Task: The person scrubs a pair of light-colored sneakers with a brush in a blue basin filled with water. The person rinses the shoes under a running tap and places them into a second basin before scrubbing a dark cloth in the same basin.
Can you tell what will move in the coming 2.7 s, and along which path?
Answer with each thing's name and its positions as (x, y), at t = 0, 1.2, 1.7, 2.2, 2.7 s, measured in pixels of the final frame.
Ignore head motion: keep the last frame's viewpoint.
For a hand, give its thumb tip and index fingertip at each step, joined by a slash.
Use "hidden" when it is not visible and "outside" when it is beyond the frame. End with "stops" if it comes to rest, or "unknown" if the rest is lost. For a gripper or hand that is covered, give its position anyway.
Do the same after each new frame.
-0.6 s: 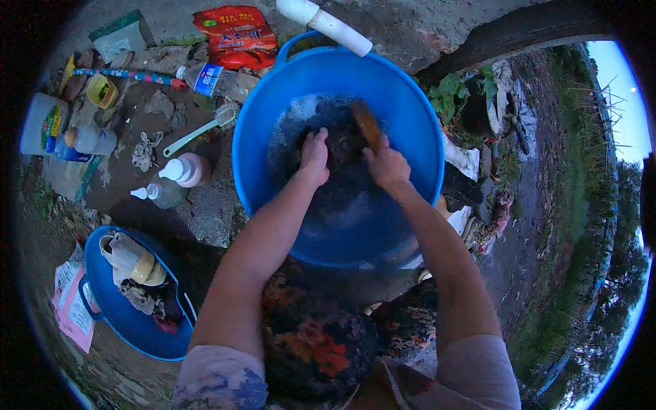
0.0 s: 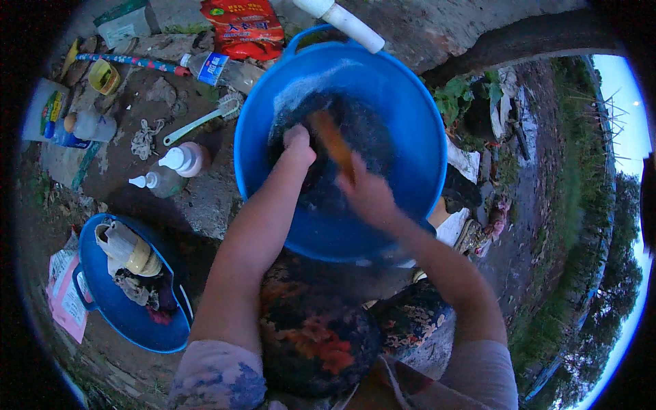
wooden scrub brush: (333, 142) (374, 124) (331, 165) (371, 126) (341, 145)
dark wet cloth: (287, 150) (308, 141) (288, 145) (308, 137) (303, 144)
left hand: (304, 122)/(309, 125) (332, 124)/(325, 130) (309, 119)/(308, 129) (326, 117)/(323, 129) (328, 134)/(323, 139)
right hand: (345, 178)/(362, 152) (353, 154)/(376, 143) (333, 187)/(356, 163) (352, 161)/(374, 140) (341, 173)/(359, 153)

